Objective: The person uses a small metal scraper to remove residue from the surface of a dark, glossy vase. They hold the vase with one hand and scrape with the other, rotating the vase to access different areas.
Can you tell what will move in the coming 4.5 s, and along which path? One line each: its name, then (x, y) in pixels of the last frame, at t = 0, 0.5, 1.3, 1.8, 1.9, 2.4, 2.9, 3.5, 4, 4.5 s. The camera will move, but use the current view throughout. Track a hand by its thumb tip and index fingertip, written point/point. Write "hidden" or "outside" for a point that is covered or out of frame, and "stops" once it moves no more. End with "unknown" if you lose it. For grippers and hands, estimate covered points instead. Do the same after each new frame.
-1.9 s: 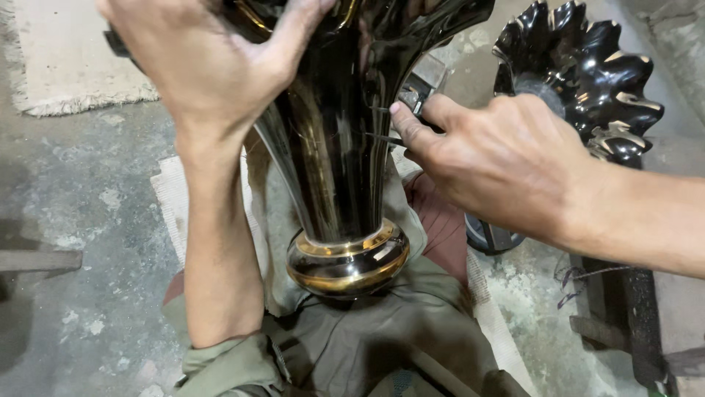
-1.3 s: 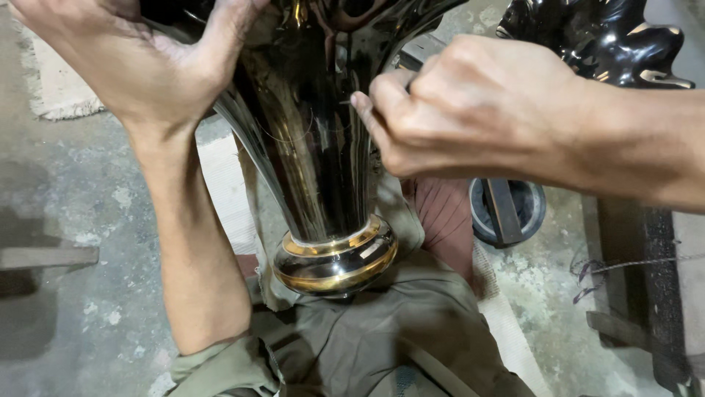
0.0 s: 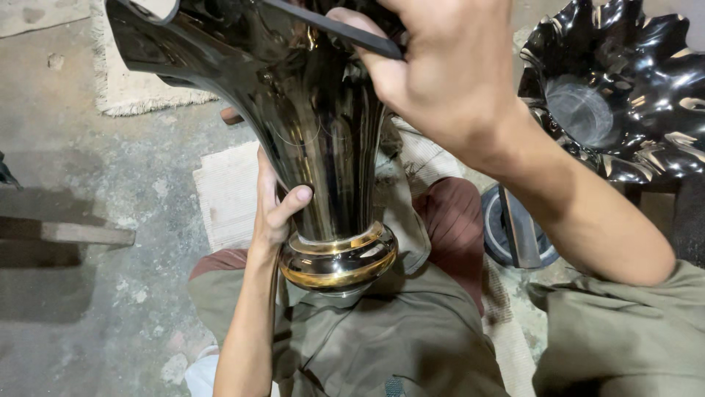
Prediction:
glossy black fluted vase with gold-banded base: (314, 99) (326, 167) (326, 119) (335, 90) stops
two-pronged metal scraper (divider): (347, 33) (126, 43) (351, 91) (459, 127) (457, 132) (437, 122) (433, 125) (430, 123) (396, 108) (380, 112)
left hand: (306, 193)/(285, 130) (284, 162)/(328, 133) (298, 184)/(301, 130) (363, 167)/(370, 127) (366, 163)/(381, 121) (365, 157)/(382, 113) (364, 159)/(380, 119) (365, 158)/(382, 115) (367, 158)/(382, 114) (370, 155)/(387, 109)
right hand: (365, 25)/(373, 16) outside/(184, 1) (342, 108)/(342, 63) (445, 142)/(460, 95) (443, 142)/(454, 101) (435, 138)/(428, 93) (431, 139)/(425, 97) (431, 139)/(423, 98) (435, 135)/(410, 108) (413, 145)/(386, 108)

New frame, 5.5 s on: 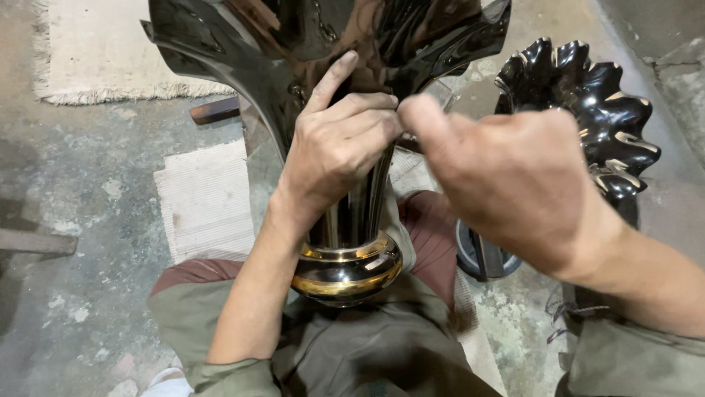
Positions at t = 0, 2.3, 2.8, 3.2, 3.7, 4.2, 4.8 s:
glossy black fluted vase with gold-banded base: (342, 88) hidden hidden hidden (328, 127) (329, 121) (337, 108)
two-pronged metal scraper (divider): (408, 141) (409, 163) (398, 159) (421, 143) (378, 132) (380, 130) (416, 46)
right hand: (443, 135)/(439, 123) (440, 177)/(384, 155) (433, 181)/(400, 135) (447, 148)/(407, 129) (451, 141)/(461, 126) (435, 135)/(417, 111) (435, 37)/(429, 30)

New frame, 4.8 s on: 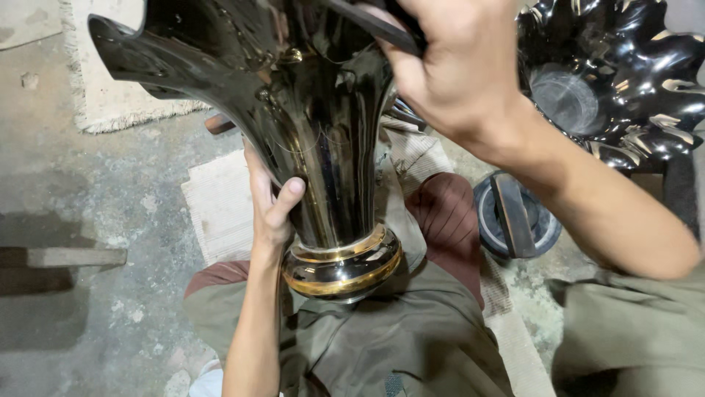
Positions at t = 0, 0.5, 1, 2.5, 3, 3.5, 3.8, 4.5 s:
glossy black fluted vase with gold-banded base: (316, 105) (310, 180) (305, 169) (322, 108) (324, 107) (321, 102) stops
two-pronged metal scraper (divider): (380, 28) (145, 85) (197, 88) (421, 131) (418, 130) (379, 125) (371, 125) (361, 138)
left hand: (301, 183)/(256, 115) (248, 158)/(303, 127) (260, 161)/(301, 135) (348, 163)/(368, 121) (348, 163)/(368, 123) (352, 166)/(368, 118) (355, 164)/(370, 117) (355, 161)/(368, 126)
right hand: (399, 13)/(391, 7) (197, 61)/(178, 45) (227, 84)/(227, 59) (423, 149)/(415, 104) (419, 145)/(411, 104) (421, 138)/(399, 119) (400, 158)/(372, 123) (377, 163)/(362, 136)

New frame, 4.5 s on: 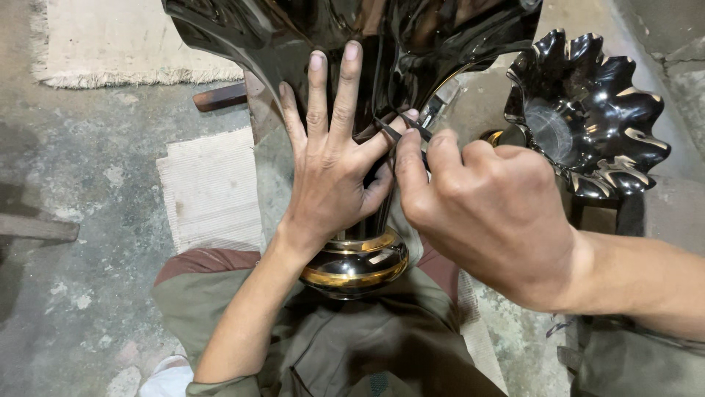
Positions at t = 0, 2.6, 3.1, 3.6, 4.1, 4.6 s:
glossy black fluted vase with gold-banded base: (363, 94) hidden hidden hidden (350, 98) (361, 170)
two-pronged metal scraper (divider): (419, 133) (425, 146) (420, 121) (437, 101) (459, 76) (278, 47)
right hand: (431, 160)/(419, 132) (433, 164)/(416, 117) (473, 115)/(412, 103) (455, 129)/(470, 119) (464, 74)/(489, 43) (302, 56)/(316, 18)

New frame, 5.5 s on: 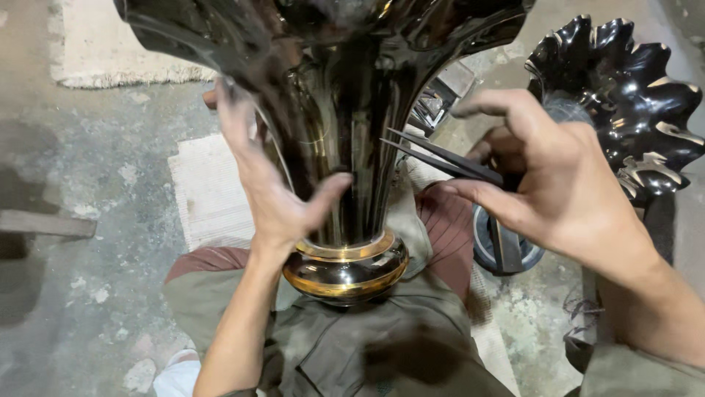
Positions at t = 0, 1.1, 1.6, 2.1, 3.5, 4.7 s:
glossy black fluted vase with gold-banded base: (336, 110) (280, 101) (278, 99) (274, 97) (278, 100) (266, 97)
two-pronged metal scraper (divider): (463, 165) (375, 125) (361, 138) (313, 145) (268, 129) hidden
left hand: (344, 173)/(263, 102) (332, 176)/(326, 128) (332, 173)/(322, 126) (328, 176)/(310, 116) (327, 179)/(314, 127) (327, 181)/(287, 124)
right hand: (454, 185)/(459, 111) (360, 141)/(359, 83) (353, 160)/(345, 114) (325, 165)/(303, 125) (310, 171)/(280, 138) (281, 151)/(303, 153)

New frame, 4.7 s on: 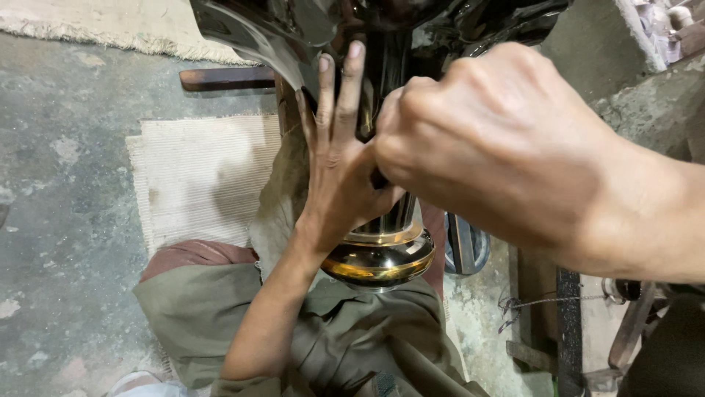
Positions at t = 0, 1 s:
right hand: (450, 120)/(463, 125) (490, 113)/(467, 93)

